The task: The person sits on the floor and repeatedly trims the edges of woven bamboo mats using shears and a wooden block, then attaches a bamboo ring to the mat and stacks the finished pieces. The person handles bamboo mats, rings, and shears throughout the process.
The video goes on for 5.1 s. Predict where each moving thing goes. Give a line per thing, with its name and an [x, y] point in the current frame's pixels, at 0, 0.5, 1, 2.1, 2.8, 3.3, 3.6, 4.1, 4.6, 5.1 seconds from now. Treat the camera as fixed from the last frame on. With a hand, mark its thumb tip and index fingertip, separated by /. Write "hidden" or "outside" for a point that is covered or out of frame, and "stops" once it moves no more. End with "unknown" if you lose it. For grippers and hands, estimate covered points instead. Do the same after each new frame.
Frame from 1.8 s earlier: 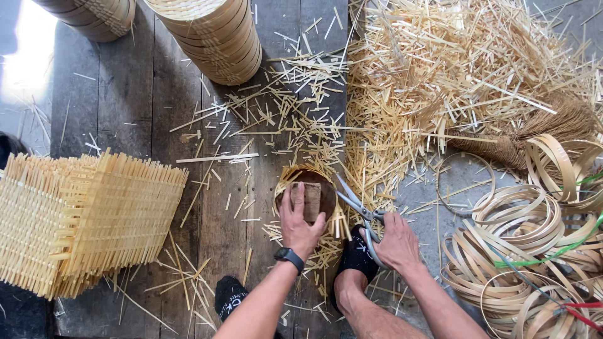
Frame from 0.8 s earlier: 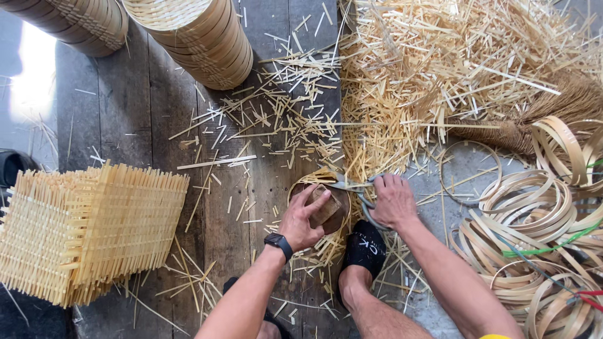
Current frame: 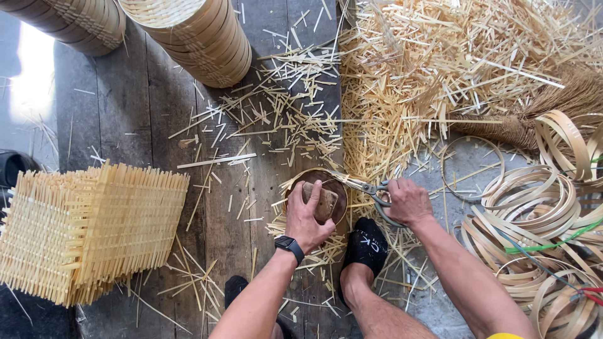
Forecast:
metal shears: [371, 189] [371, 183] [364, 189] [355, 187] [365, 187] [394, 180] stops
round wooden block with handle: [319, 200] [317, 202] [317, 205] [316, 205] [317, 211] [320, 218] [321, 218] [317, 213] [312, 198] [309, 198]
round woven bamboo tray: [316, 199] [313, 201] [314, 203] [315, 204] [313, 209] [319, 211] [320, 212] [317, 211] [313, 200] [307, 196]
left hand: [328, 221]/[319, 178] [332, 217]/[305, 178] [331, 224]/[292, 182] [332, 227]/[330, 194] [313, 241]/[332, 217] [316, 187]/[310, 181] [320, 187]/[314, 180] [292, 208]/[288, 201] [292, 216]/[296, 214] [290, 214]/[293, 208]
right hand: [381, 197]/[393, 190] [379, 195]/[395, 186] [382, 190]/[387, 189] [365, 196]/[381, 186] [384, 193]/[387, 190] [359, 206]/[364, 193] [343, 205]/[347, 201] [343, 211]/[347, 210] [343, 212]/[340, 212] [338, 207]/[337, 210]

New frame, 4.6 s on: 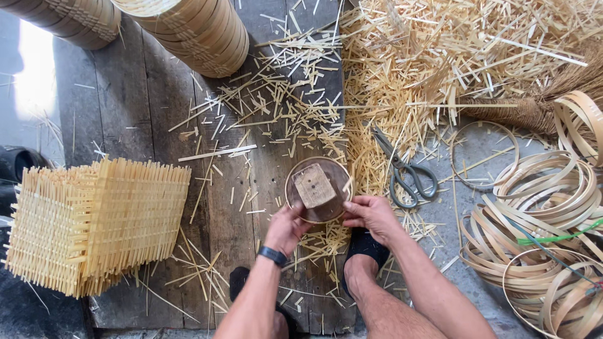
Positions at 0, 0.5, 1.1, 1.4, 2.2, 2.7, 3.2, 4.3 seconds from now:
round wooden block with handle: [317, 188] [314, 188] [332, 193] [359, 206] [360, 223] [362, 222] [346, 219] [308, 187]
round woven bamboo tray: [318, 190] [312, 187] [320, 181] [287, 186] [224, 35] outside outside outside
left hand: [297, 207]/[300, 205] [294, 205]/[298, 199] [304, 181]/[312, 176] [255, 165]/[259, 182] [220, 93]/[239, 80] [167, 11]/[178, 6] [264, 109]/[258, 101] [123, 220]/[104, 218]
right hand: [348, 202]/[345, 202] [343, 197]/[342, 200] [327, 199]/[337, 192] [371, 210]/[355, 204] [373, 225]/[361, 213] [377, 224]/[367, 209] [365, 220]/[347, 205] [345, 204]/[342, 206]

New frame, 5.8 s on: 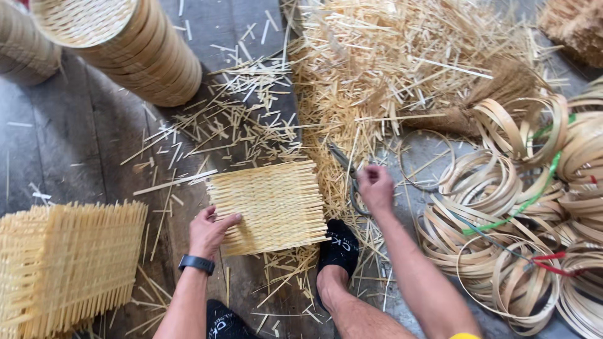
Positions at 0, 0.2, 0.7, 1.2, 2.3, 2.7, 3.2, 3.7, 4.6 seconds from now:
bamboo ring: [427, 160] [428, 157] [314, 186] outside [252, 291] [268, 280] [266, 210] [271, 202] [273, 204]
left hand: [238, 216]/[217, 206] [225, 209]/[188, 195] [319, 221]/[328, 210] [241, 293]/[269, 314] [178, 245]/[202, 255] [208, 219]/[208, 239] [228, 199]/[227, 196] [239, 201]/[236, 196] [242, 206]/[236, 201]
right hand: [360, 174]/[367, 172] [401, 176]/[411, 167] [323, 251]/[328, 241] [275, 329]/[278, 315] [310, 227]/[293, 244] [300, 211]/[306, 239] [303, 193]/[309, 188] [305, 189]/[308, 183] [305, 187]/[307, 180]

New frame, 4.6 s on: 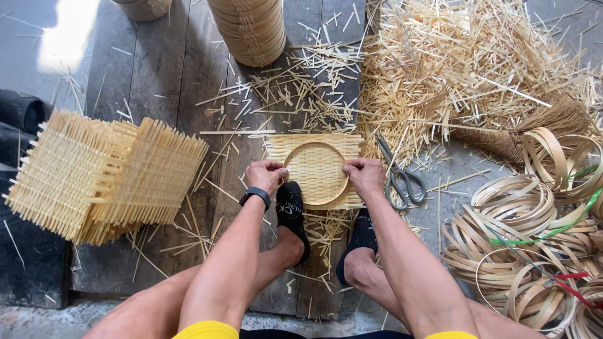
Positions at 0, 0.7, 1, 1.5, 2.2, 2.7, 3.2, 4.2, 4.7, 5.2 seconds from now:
metal shears: [397, 172] [397, 172] [397, 172] [397, 172] [397, 172] [394, 174] [397, 193] [366, 182] [361, 184] [367, 187]
round wooden block with handle: hidden hidden hidden hidden hidden [326, 184] [335, 175] [337, 187] [332, 194] [327, 193]
woven bamboo mat: [315, 171] [309, 165] [324, 146] [314, 157] [320, 160] [333, 183] [337, 167] [338, 178] [334, 185] [328, 186]
bamboo ring: [315, 173] [309, 170] [320, 163] [315, 169] [316, 162] [326, 183] [330, 175] [332, 184] [328, 191] [323, 192]
left hand: [284, 170]/[280, 165] [286, 156]/[284, 147] [310, 138]/[311, 135] [310, 137]/[311, 137] [316, 161]/[311, 146] [331, 225]/[324, 190] [343, 199]/[338, 159] [330, 210]/[342, 169] [319, 214]/[348, 180] [333, 213]/[328, 172]
right hand: [346, 167]/[348, 162] [318, 179]/[328, 145] [301, 188]/[298, 162] [319, 141]/[319, 130] [415, 144]/[416, 140] [403, 202]/[413, 189] [395, 214]/[402, 206] [378, 192]/[389, 184] [377, 186]/[384, 184] [381, 190]/[388, 185]

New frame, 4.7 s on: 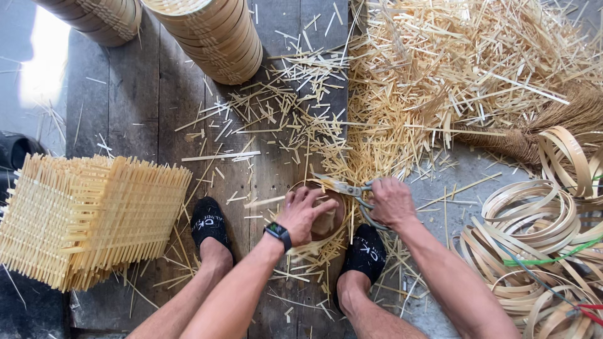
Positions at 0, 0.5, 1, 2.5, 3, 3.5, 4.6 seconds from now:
metal shears: [358, 192] [365, 195] [366, 194] [366, 195] [360, 196] [402, 195] [402, 171]
left hand: [309, 233]/[336, 198] [325, 231]/[317, 189] [323, 236]/[314, 182] [320, 240]/[326, 198] [322, 242]/[335, 208] [330, 231]/[319, 195] [309, 180]/[305, 178]
right hand: [375, 195]/[382, 192] [380, 198]/[387, 193] [381, 195]/[389, 196] [382, 198]/[391, 192] [373, 203]/[385, 190] [401, 213]/[418, 211] [386, 197]/[403, 180]

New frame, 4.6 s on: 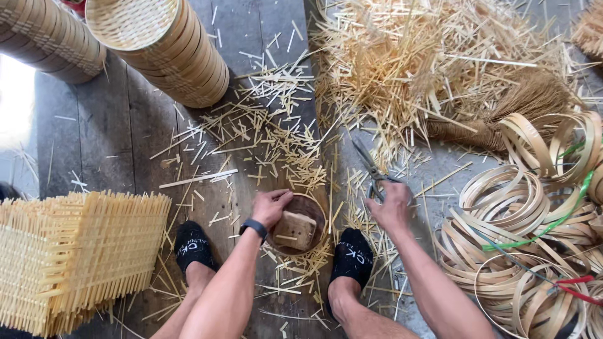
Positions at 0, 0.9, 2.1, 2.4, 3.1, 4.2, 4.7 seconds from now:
metal shears: [377, 176] [375, 188] stops
round wooden block with handle: [296, 225] [298, 231] [294, 224] [304, 235] [337, 246] [333, 255] [307, 239]
woven bamboo mat: [296, 224] [299, 230] [293, 226] [294, 228] [270, 222] [145, 10] [147, 6]
bamboo ring: [296, 224] [299, 230] [293, 226] [294, 228] [270, 222] [145, 10] [147, 6]
left hand: [289, 194]/[286, 191] [283, 196]/[278, 192] [280, 244]/[281, 239] [279, 231]/[281, 218] [265, 216]/[255, 206] [160, 53]/[172, 50] [286, 202]/[292, 212]
right hand: [367, 202]/[381, 184] [326, 223]/[338, 211] [317, 238]/[320, 238] [298, 240]/[315, 222] [349, 243]/[339, 234] [345, 253]/[340, 241] [327, 231]/[312, 215]

